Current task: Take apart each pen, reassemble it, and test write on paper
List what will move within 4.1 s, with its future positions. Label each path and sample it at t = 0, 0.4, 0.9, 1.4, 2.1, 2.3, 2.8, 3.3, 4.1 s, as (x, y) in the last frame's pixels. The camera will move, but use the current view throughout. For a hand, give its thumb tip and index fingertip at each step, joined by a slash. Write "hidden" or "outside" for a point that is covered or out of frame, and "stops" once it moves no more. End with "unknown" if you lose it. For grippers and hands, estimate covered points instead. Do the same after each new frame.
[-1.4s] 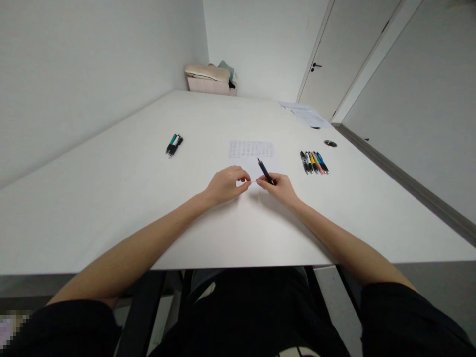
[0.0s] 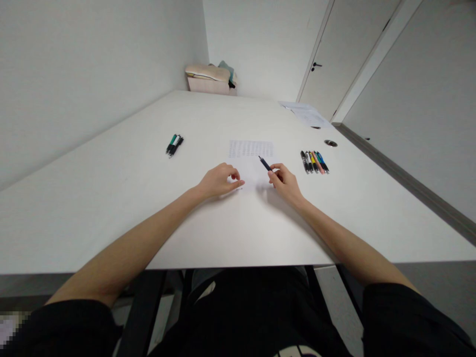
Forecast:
dark blue pen barrel: (270, 170) (264, 177) (263, 178) (266, 177) (276, 176) (281, 175) (288, 171) (288, 170) (289, 175)
thin ink refill: (260, 158) (247, 173) (246, 176) (244, 176) (243, 176) (243, 175) (251, 177) (256, 187) (258, 195)
left hand: (243, 182)/(238, 181) (246, 177)/(247, 170) (245, 182)/(249, 172) (242, 181)/(244, 175) (239, 177)/(240, 177) (238, 176)/(239, 176) (245, 180)/(245, 179) (251, 187)/(251, 189) (246, 181)/(245, 182)
right hand: (269, 173)/(268, 170) (265, 181)/(263, 178) (265, 182)/(263, 179) (268, 181)/(267, 178) (276, 179)/(275, 176) (281, 179)/(279, 175) (288, 174)/(287, 172) (288, 174)/(286, 172) (290, 178)/(288, 175)

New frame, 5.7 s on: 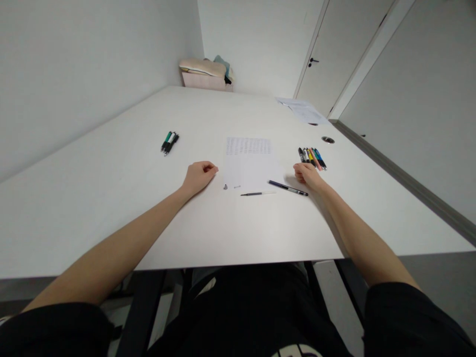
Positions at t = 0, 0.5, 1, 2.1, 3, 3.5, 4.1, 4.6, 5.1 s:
dark blue pen barrel: (289, 188) (289, 188) (289, 188) (286, 180) (287, 171) (284, 172) (273, 175) (271, 176) (266, 179)
thin ink refill: (257, 193) (257, 193) (257, 193) (258, 193) (244, 170) (247, 171) (250, 174) (248, 175) (247, 178)
left hand: (217, 169)/(217, 172) (217, 170)/(217, 173) (216, 168)/(217, 171) (246, 195)/(245, 195) (230, 170)/(231, 171) (232, 170)/(232, 171) (239, 175)/(240, 174) (239, 178)/(242, 171) (242, 179)/(243, 178)
right hand: (292, 167)/(302, 171) (292, 169)/(302, 172) (288, 178)/(298, 182) (289, 183)/(287, 182) (289, 174)/(287, 172) (286, 176)/(283, 174) (276, 179)/(273, 177) (275, 179)/(271, 177) (270, 182)/(268, 179)

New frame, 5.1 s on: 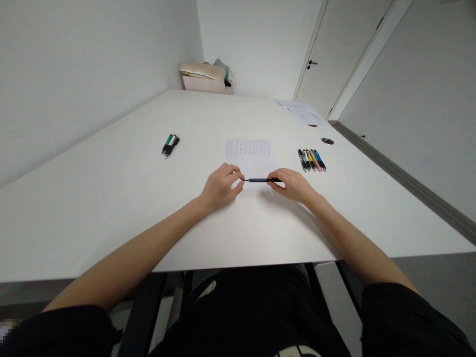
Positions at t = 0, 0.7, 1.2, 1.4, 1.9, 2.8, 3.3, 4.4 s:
small pen spring: (237, 189) (237, 189) (238, 188) (238, 188) (240, 180) (243, 181) (245, 182) (247, 180)
left hand: (242, 181)/(243, 180) (235, 183)/(236, 181) (236, 189)/(235, 190) (235, 189)/(234, 191) (235, 181)/(237, 181) (240, 181)/(242, 182) (243, 185)/(244, 180) (236, 183)/(235, 178)

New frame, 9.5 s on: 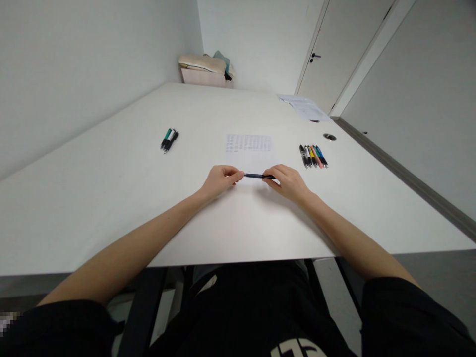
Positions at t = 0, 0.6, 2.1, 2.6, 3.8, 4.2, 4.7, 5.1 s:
dark blue pen barrel: (262, 177) (263, 177) (262, 174) (262, 176) (263, 177) (263, 162) (280, 154) (284, 163)
silver pen tip cone: (243, 175) (244, 175) (244, 173) (243, 176) (245, 176) (251, 174) (257, 172) (262, 170)
left hand: (246, 173)/(243, 179) (247, 180)/(246, 168) (243, 174)/(242, 171) (245, 172)/(244, 181) (245, 178)/(246, 178) (240, 167)/(238, 167) (258, 166)/(257, 169) (248, 164)/(261, 171)
right hand: (265, 179)/(263, 177) (264, 178)/(263, 178) (265, 178)/(264, 176) (265, 179)/(264, 176) (263, 181)/(263, 178) (290, 154)/(284, 150) (316, 137)/(287, 147) (318, 145)/(300, 161)

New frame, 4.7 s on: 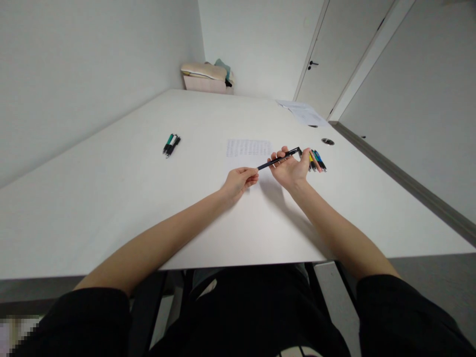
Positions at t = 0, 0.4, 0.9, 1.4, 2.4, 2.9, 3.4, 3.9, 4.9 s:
dark blue pen barrel: (279, 159) (283, 168) stops
left hand: (258, 170)/(257, 173) (248, 169)/(261, 176) stops
right hand: (313, 142)/(286, 152) (316, 150)/(299, 166) (311, 156)/(295, 159) (303, 160)/(297, 162) (306, 159)/(298, 165) (309, 158)/(299, 164) stops

